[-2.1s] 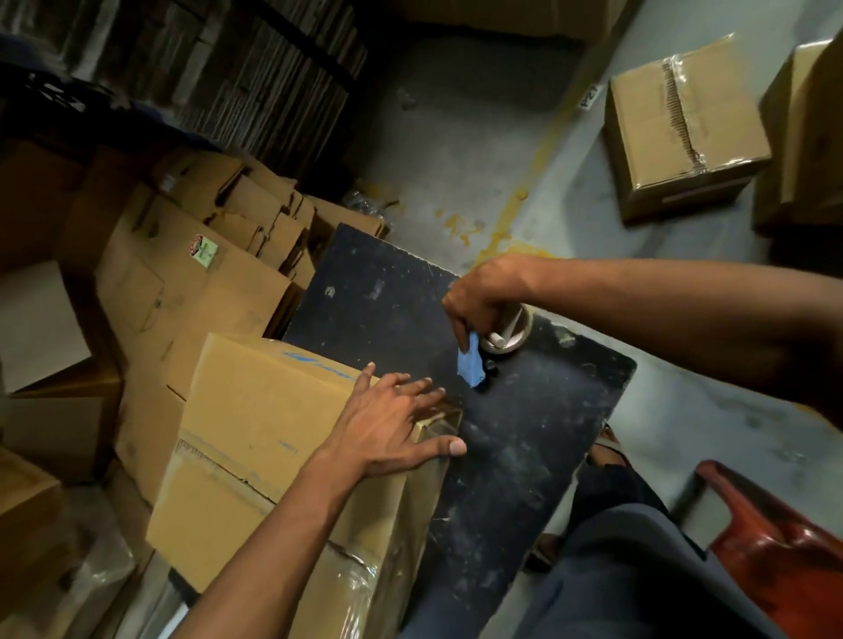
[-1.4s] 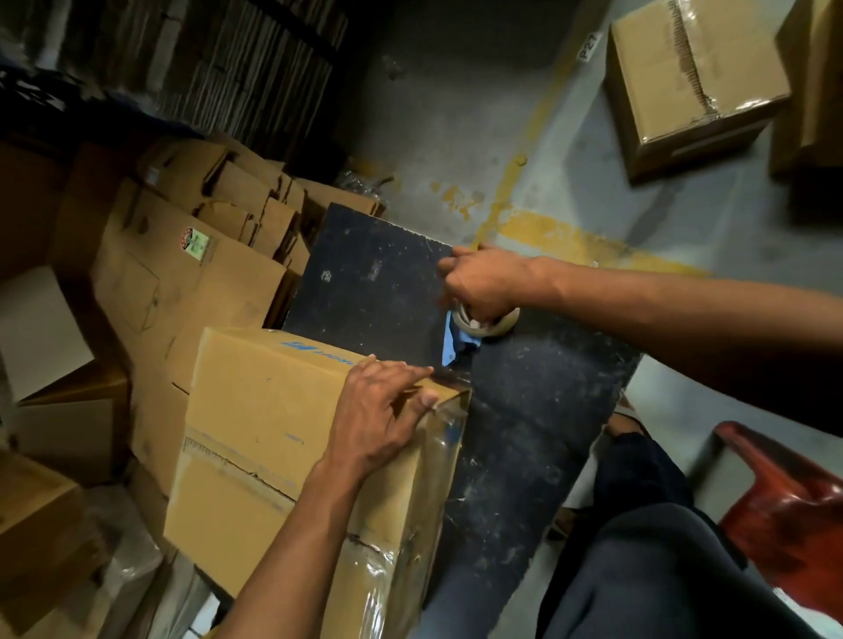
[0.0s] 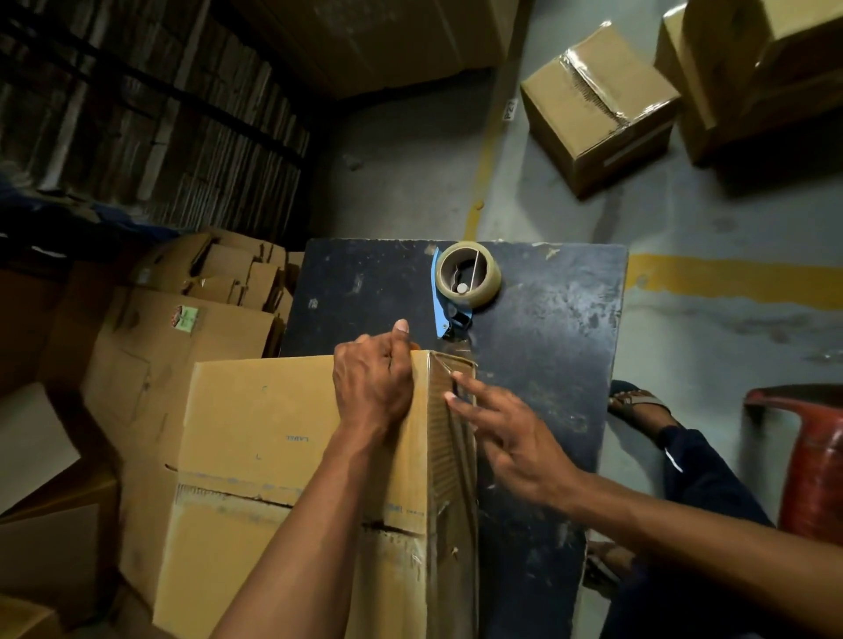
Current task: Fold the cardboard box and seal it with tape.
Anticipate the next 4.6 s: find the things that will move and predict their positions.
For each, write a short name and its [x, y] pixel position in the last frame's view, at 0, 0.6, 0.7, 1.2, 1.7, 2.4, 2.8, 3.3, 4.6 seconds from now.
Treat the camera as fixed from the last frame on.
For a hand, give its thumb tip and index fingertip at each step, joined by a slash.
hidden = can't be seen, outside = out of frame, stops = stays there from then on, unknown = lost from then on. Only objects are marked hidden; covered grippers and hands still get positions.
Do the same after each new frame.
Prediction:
brown cardboard box with blue barcode: [323, 507] [329, 507] [328, 512] [312, 499] [300, 524] [284, 552] stops
left hand: [397, 319]/[414, 347] [399, 317]/[415, 343] [399, 318]/[416, 343] [358, 310]/[379, 341] [327, 459]/[329, 442] outside/[346, 596] [347, 637]/[345, 590] outside outside
right hand: [472, 428]/[447, 380] [438, 362]/[426, 346] [451, 371]/[435, 350] [419, 401]/[396, 336] [413, 430]/[366, 359] [405, 623]/[327, 521] outside/[342, 572] [462, 591]/[362, 597] outside/[379, 584]

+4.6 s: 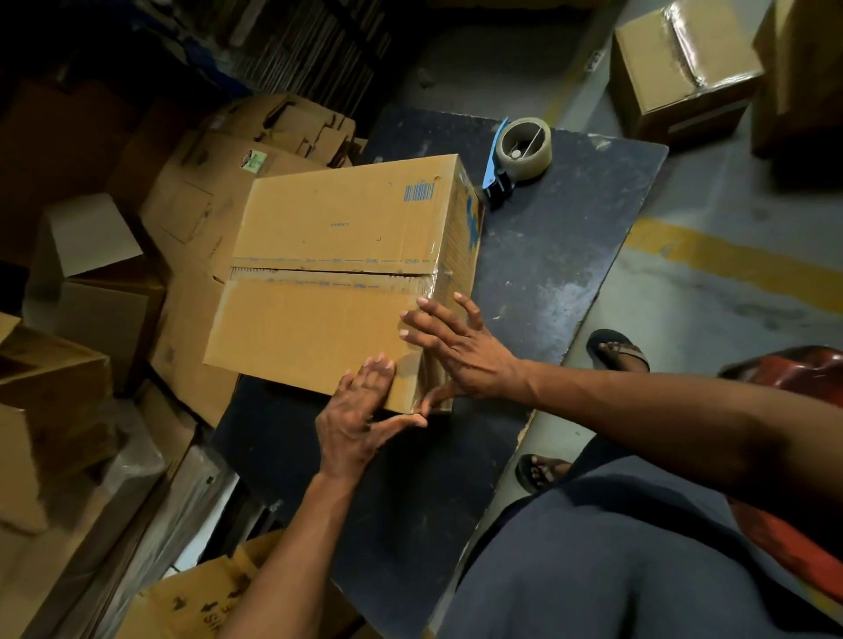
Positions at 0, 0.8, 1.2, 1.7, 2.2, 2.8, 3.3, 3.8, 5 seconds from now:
brown cardboard box with blue barcode: [348, 279] [348, 277] [346, 282] [361, 295] [335, 355] [315, 374] [320, 359] [316, 350] [327, 294]
blue tape dispenser with tape roll: [516, 155] [516, 155] [516, 155] [516, 155] [516, 155] [516, 155] [516, 155] [516, 155] [534, 192]
left hand: [418, 411]/[385, 362] [417, 400]/[411, 366] [380, 381]/[366, 359] [313, 330]/[273, 354] [249, 372]/[227, 370] [387, 308]/[329, 304] [338, 356]/[305, 341] [401, 326]/[361, 323] [423, 209]/[383, 214]
right hand: [421, 407]/[405, 324] [419, 378]/[401, 335] [395, 357]/[396, 325] [350, 201]/[363, 185] [370, 335]/[391, 308] [333, 241]/[366, 247] [400, 379]/[430, 370] [353, 232]/[373, 224] [526, 175]/[525, 166]

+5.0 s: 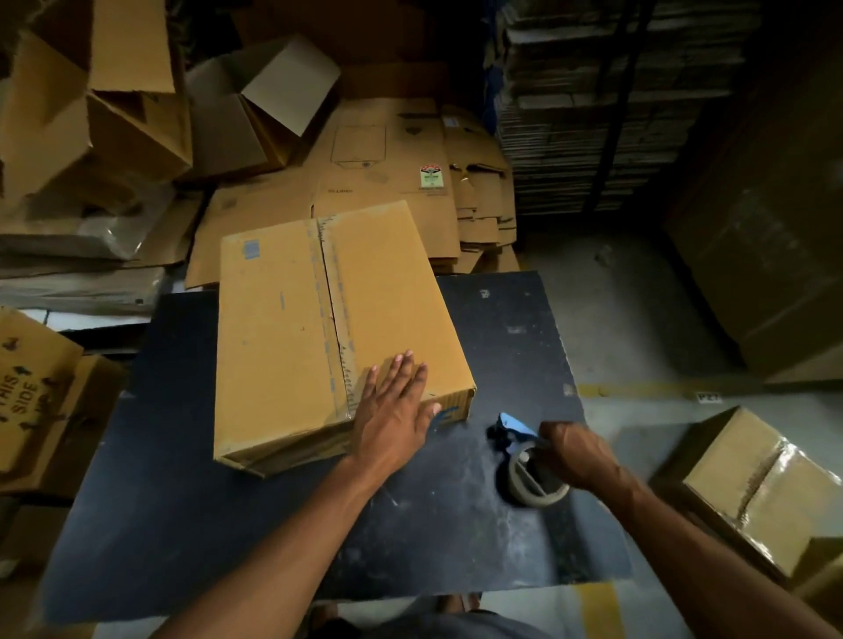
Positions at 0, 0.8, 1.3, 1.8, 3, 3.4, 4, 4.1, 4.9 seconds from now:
brown cardboard box with blue barcode: [336, 332] [350, 319] stops
blue tape dispenser with tape roll: [529, 465] [359, 434] [242, 430] [216, 444] [243, 432] [242, 433] [255, 435] stops
left hand: [437, 400]/[419, 358] [304, 399]/[348, 429] [208, 407]/[258, 425] [206, 436]/[214, 442] [178, 458]/[181, 478] [177, 464]/[185, 482] [198, 454]/[202, 475] [183, 459]/[187, 476] [222, 455]/[226, 472]
right hand: [536, 453]/[545, 444] [370, 460]/[385, 396] [271, 460]/[263, 382] [253, 462]/[222, 414] [280, 435]/[243, 416] [276, 438]/[245, 418] [287, 441]/[256, 420] [294, 437]/[256, 419] [302, 438]/[257, 424]

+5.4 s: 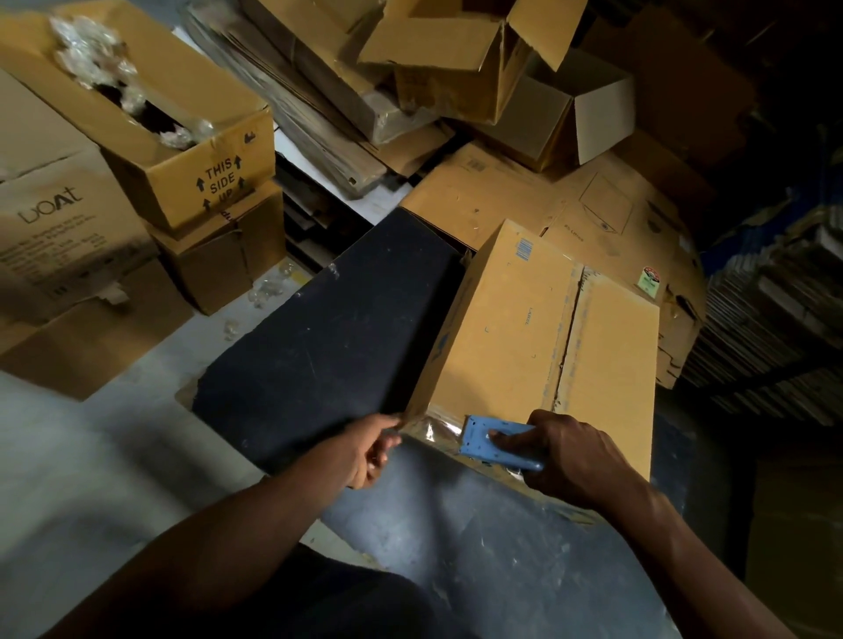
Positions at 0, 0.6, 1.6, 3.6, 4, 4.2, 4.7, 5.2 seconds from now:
brown cardboard box with blue barcode: [547, 362] [551, 362] [532, 363] [577, 390] [574, 391] [578, 395] [567, 396] [544, 379]
blue tape dispenser with tape roll: [504, 445] [528, 459] [636, 523] hidden [652, 608] [647, 599] [652, 576] [663, 580]
left hand: [401, 421]/[398, 441] [435, 422]/[455, 405] [557, 514]/[575, 473] [648, 575]/[637, 535] [636, 571]/[624, 531] [649, 582]/[618, 533] [661, 594]/[620, 534] [706, 556]/[654, 525]
right hand: [514, 464]/[486, 422] [561, 485]/[517, 434] [664, 542]/[627, 499] unknown

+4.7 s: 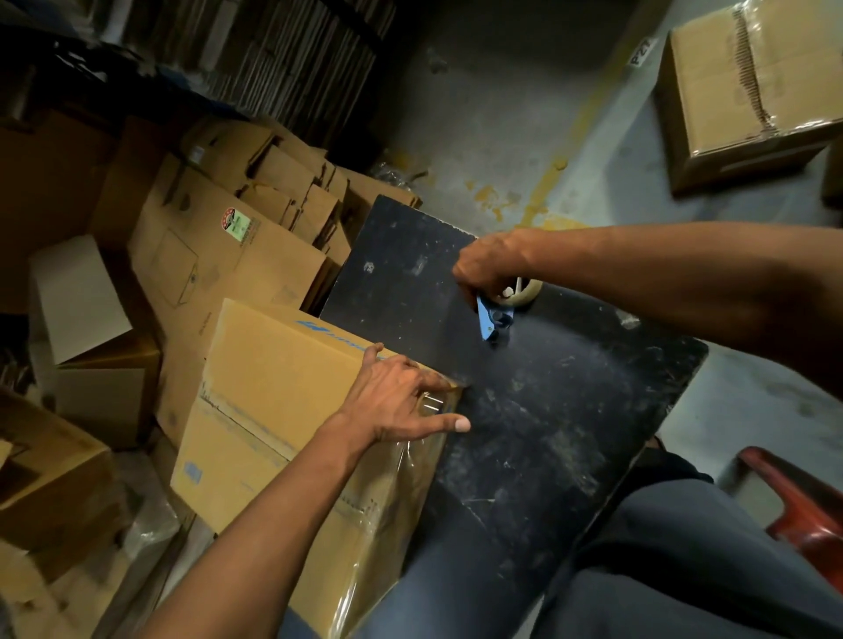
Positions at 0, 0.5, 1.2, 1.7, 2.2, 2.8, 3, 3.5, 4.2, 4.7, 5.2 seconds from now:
brown cardboard box with blue barcode: [314, 455] [309, 477] [316, 483] [308, 476] [310, 479] [312, 483] [310, 483] [299, 493] [293, 472] stops
left hand: [468, 418]/[449, 378] [419, 363]/[426, 357] [404, 365]/[417, 363] [399, 362]/[415, 362] [395, 362]/[410, 368] [393, 357]/[407, 364] [387, 355]/[403, 351] [335, 454]/[338, 426] [296, 601]/[287, 552] [324, 589]/[292, 550] [328, 595]/[291, 549]
right hand: [496, 295]/[474, 305] [481, 385]/[434, 347] [436, 480]/[436, 423] [438, 461]/[431, 419] [430, 404]/[427, 388] [426, 419]/[415, 365] [429, 426]/[428, 360] [398, 471]/[386, 393] [354, 511]/[323, 446] [326, 590]/[288, 533] [339, 598]/[300, 536]

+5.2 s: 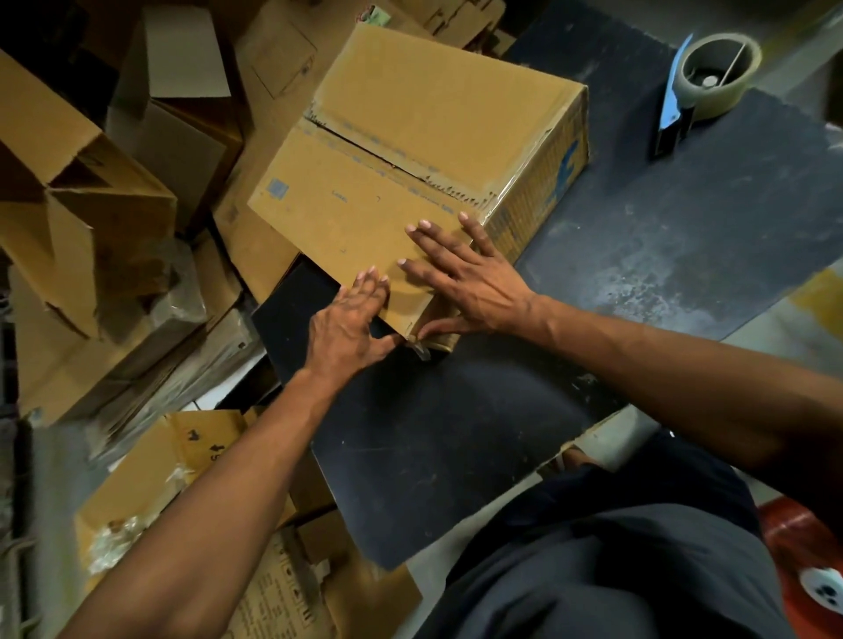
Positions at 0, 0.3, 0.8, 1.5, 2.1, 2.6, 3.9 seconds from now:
brown cardboard box with blue barcode: [421, 178] [421, 177] [415, 179] [406, 179] [397, 162] [403, 154] outside
left hand: [396, 342]/[377, 279] [415, 343]/[378, 277] [421, 331]/[381, 281] [417, 327]/[407, 299] [467, 251]/[455, 226] [454, 259]/[453, 249] [294, 23]/[273, 38]
right hand: [421, 329]/[407, 250] [448, 322]/[407, 258] [434, 329]/[406, 260] [454, 280]/[438, 226] [524, 173]/[491, 140] [547, 153]/[533, 159] outside

